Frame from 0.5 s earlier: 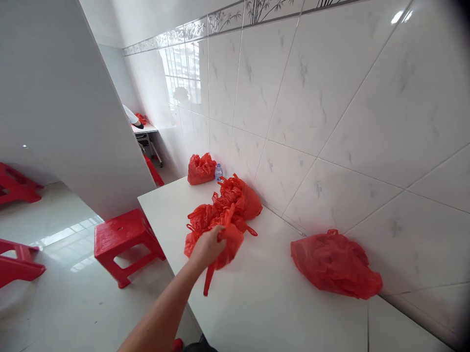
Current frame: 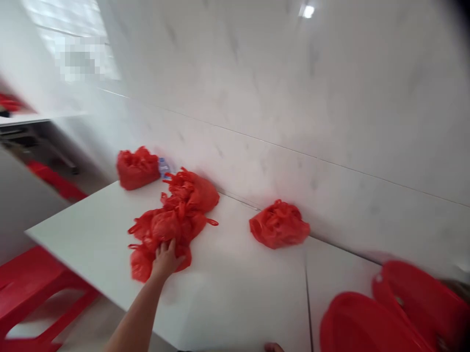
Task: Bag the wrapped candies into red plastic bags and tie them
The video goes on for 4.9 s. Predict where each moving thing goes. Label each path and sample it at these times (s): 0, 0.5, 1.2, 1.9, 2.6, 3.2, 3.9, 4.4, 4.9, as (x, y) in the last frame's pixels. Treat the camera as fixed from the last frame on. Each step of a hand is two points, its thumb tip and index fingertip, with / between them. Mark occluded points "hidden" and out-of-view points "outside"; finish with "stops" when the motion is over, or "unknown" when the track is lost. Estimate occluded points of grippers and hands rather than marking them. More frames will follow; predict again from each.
red plastic bag: hidden hidden hidden (297, 286) (280, 311) (294, 321) (303, 308) (292, 296) (308, 250)
left hand: (181, 254)/(173, 240) (226, 249)/(227, 235) (288, 221)/(292, 224) (279, 275)/(278, 279) (264, 262)/(257, 269) (291, 321)/(293, 315) (293, 305)/(290, 307) (275, 264)/(272, 262) (276, 299)/(268, 291)

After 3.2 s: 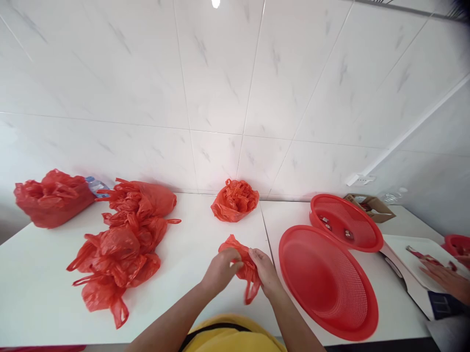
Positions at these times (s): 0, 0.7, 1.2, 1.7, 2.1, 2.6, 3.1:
red plastic bag: (242, 262) (248, 251) (243, 247) (243, 208) (208, 275) (234, 243) (257, 209)
left hand: (240, 264)/(241, 259) (242, 253)/(240, 255) (221, 229)/(220, 230) (222, 253)/(216, 251) (216, 238)/(210, 243) (222, 219)/(216, 231) (207, 249)/(199, 255)
right hand: (252, 248)/(251, 259) (254, 257)/(252, 249) (273, 268)/(269, 260) (268, 255)/(264, 252) (259, 258)/(259, 260) unknown

